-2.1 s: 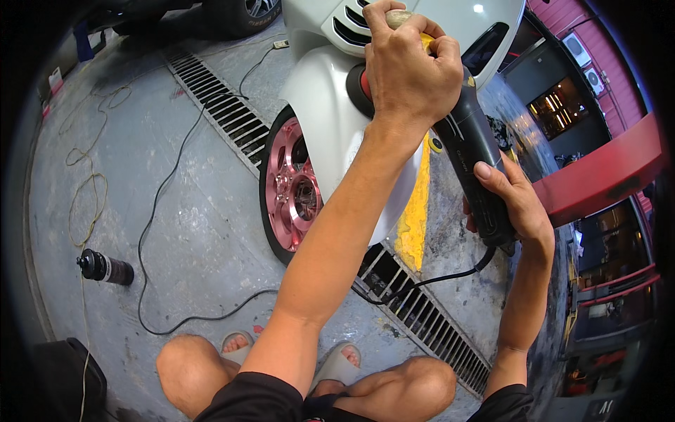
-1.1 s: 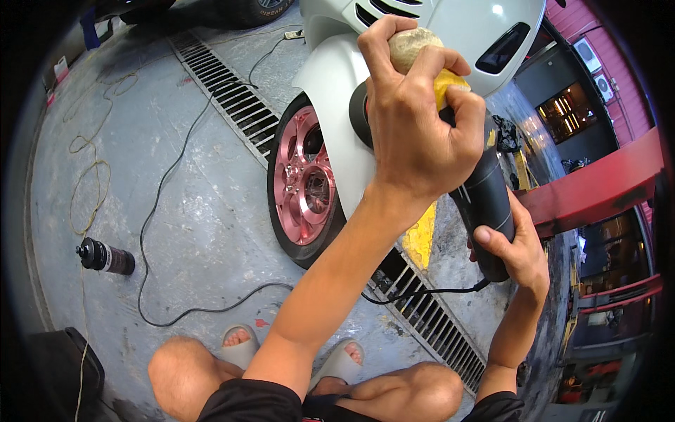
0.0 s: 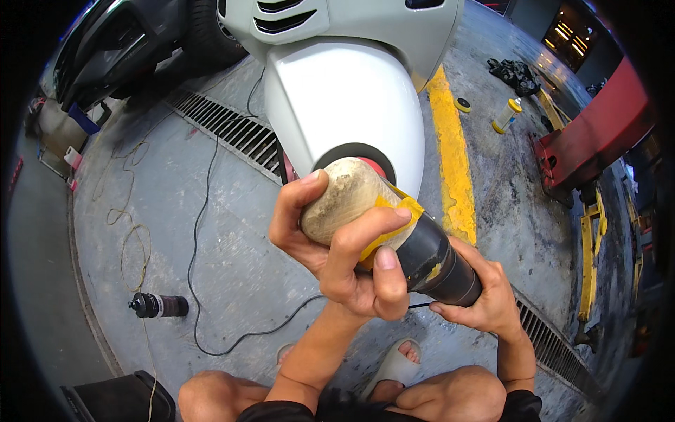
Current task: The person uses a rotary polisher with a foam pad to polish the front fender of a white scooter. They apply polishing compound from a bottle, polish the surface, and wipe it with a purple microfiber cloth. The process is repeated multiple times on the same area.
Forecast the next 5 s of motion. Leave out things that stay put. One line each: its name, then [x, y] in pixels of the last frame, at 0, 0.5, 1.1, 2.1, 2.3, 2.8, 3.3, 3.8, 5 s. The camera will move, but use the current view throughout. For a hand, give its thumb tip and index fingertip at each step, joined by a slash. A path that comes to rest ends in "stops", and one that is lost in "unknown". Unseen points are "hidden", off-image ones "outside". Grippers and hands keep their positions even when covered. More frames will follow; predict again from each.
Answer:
black and yellow rotary polisher: [406, 234] [394, 275] [407, 276] [438, 209] [453, 184] [468, 145] [478, 112] [479, 94] [425, 50]
left hand: [390, 255]/[397, 210] [385, 297]/[386, 269] [413, 296]/[427, 280] [471, 232]/[486, 208] [477, 205]/[492, 180] [492, 115]/[490, 98] [480, 57]/[466, 47] [464, 31]/[448, 22] outside
right hand: [433, 310]/[443, 238] [422, 322]/[431, 263] [423, 320]/[429, 267] [442, 287]/[439, 243] [459, 271]/[451, 227] [489, 212]/[469, 191] [502, 154]/[478, 148] [503, 126]/[482, 127] [469, 93]/[464, 94]

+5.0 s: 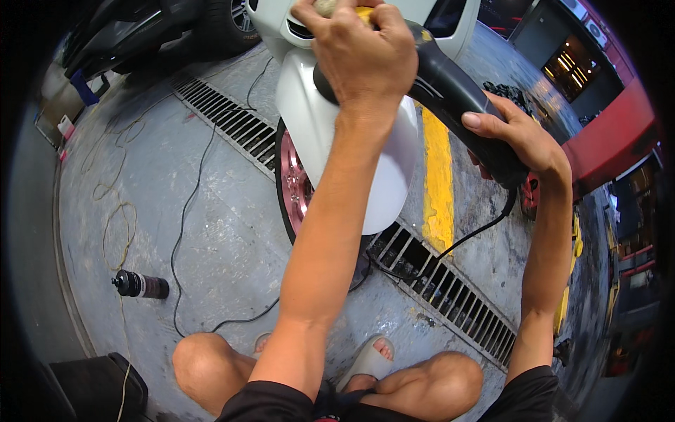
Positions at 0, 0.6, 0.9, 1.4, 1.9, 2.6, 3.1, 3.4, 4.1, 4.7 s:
black and yellow rotary polisher: [432, 76] [411, 96] [447, 122] [461, 142] [461, 164] [449, 182] [436, 180] [395, 199] [373, 242] [403, 245]
left hand: [373, 10]/[368, 4] [357, 46]/[368, 34] [422, 69]/[410, 53] [467, 95]/[457, 77] [481, 134]/[477, 119] [465, 154]/[474, 140] [435, 155]/[439, 129] [390, 181]/[393, 139] [367, 253]/[373, 215] [425, 258]/[427, 225]
right hand: [462, 116]/[457, 115] [452, 172]/[443, 135] [469, 187]/[456, 153] [478, 195]/[462, 171] [471, 215]/[455, 197] [450, 246]/[444, 214] [427, 264]/[433, 215] [406, 286]/[419, 226] [395, 312]/[405, 254] [408, 307]/[414, 256]

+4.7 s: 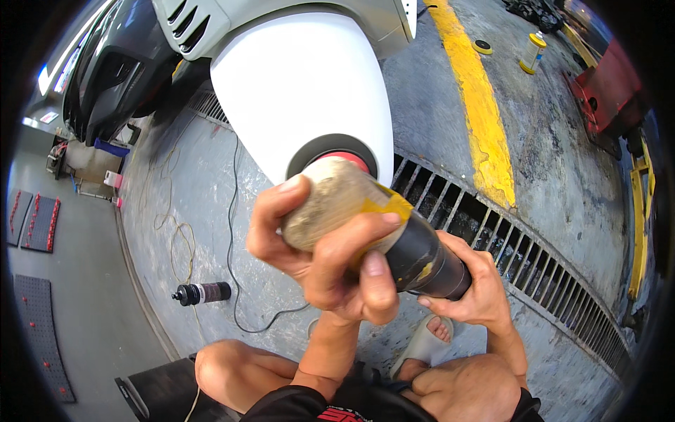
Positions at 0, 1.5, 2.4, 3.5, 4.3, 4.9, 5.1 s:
black and yellow rotary polisher: [385, 232] [353, 257] [193, 163] [285, 20] [407, 20] [430, 73] [438, 93]
left hand: [378, 264]/[378, 211] [363, 285]/[374, 269] [238, 81]/[227, 49] outside outside outside [439, 5]/outside
right hand: [424, 302]/[429, 234] [417, 300]/[434, 255] [426, 207]/[450, 143] [435, 36]/[465, 47] [468, 51]/[475, 66] [476, 119]/[475, 100] [478, 144]/[478, 120]

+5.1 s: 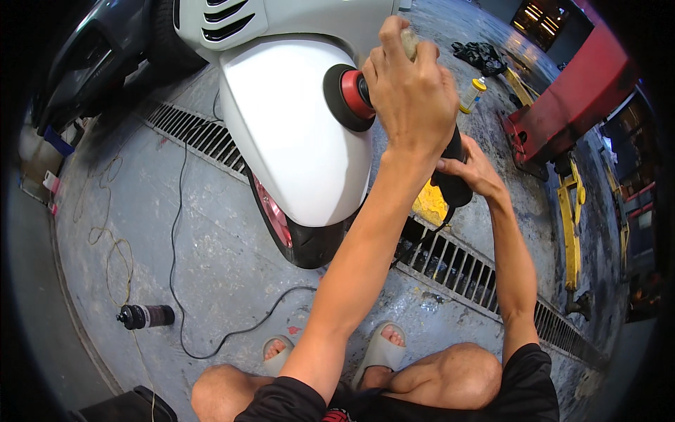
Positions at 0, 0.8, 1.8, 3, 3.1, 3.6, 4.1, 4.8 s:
black and yellow rotary polisher: [432, 127] [409, 186] [444, 278] [373, 303] [378, 300] stops
purple microfiber cloth: hidden hidden hidden [431, 48] [431, 48] [366, 45] [502, 70] [595, 206]
left hand: [434, 66]/[430, 54] [400, 171]/[412, 152] [445, 283]/[470, 249] [286, 129]/[288, 68] [267, 45]/outside [173, 84]/[204, 24] [409, 84]/[415, 50] [464, 164]/[464, 175]
right hand: [435, 166]/[432, 149] [398, 239]/[418, 208] [426, 337]/[405, 311] [382, 313]/[379, 288] [404, 230]/[406, 228] [347, 70]/[350, 64] [521, 16]/[512, 12] [617, 107]/[608, 91]

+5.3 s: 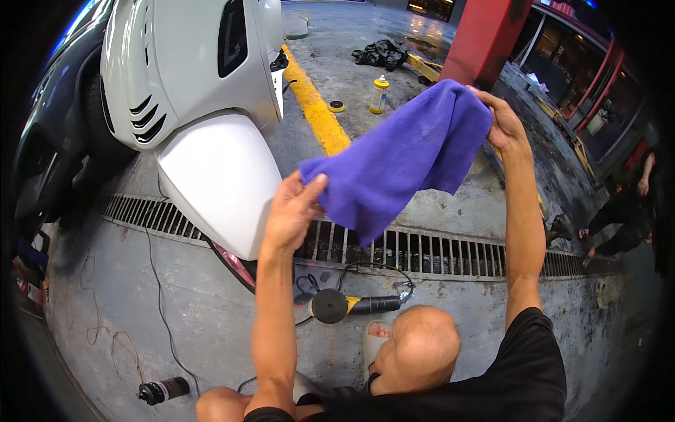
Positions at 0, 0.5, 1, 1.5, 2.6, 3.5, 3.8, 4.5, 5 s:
purple microfiber cloth: [401, 158] [400, 170] [350, 182] [312, 206] [149, 203] [208, 188] [220, 142] [263, 147] [268, 123]
left hand: [325, 179]/[331, 166] [294, 164]/[294, 138] [255, 164]/[267, 151] [215, 176]/[251, 155] [88, 286]/[90, 255] [103, 261]/[112, 232] [104, 260]/[115, 234] [152, 231]/[151, 207] [162, 235]/[159, 205]
right hand: [474, 89]/[461, 84] [512, 147]/[494, 91] [485, 126]/[469, 115] [381, 156]/[374, 143] [248, 246]/[215, 229] [262, 239]/[231, 225] [238, 151]/[220, 133] [261, 168]/[251, 153] [256, 135]/[248, 130]

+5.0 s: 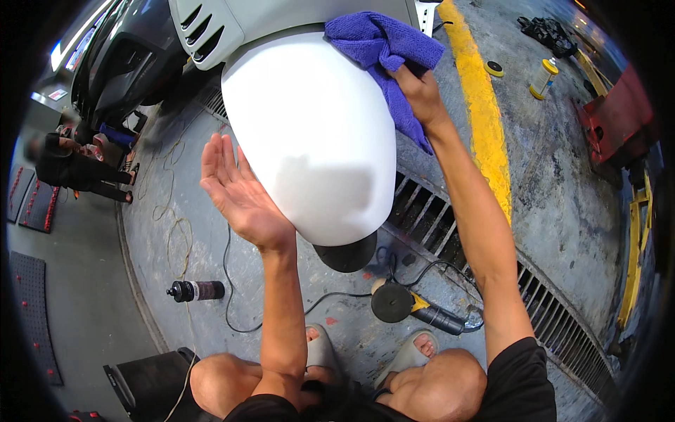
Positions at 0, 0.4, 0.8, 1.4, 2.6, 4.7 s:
purple microfiber cloth: [388, 58] [377, 199] [348, 204] hidden outside hidden
left hand: [199, 186]/[214, 139] [196, 192]/[212, 144] [207, 196]/[217, 150] [150, 184]/[157, 142] [152, 168]/[153, 134] [148, 166]/[145, 137]
right hand: [380, 69]/[372, 58] [366, 226]/[347, 201] [338, 244]/[303, 212] unknown

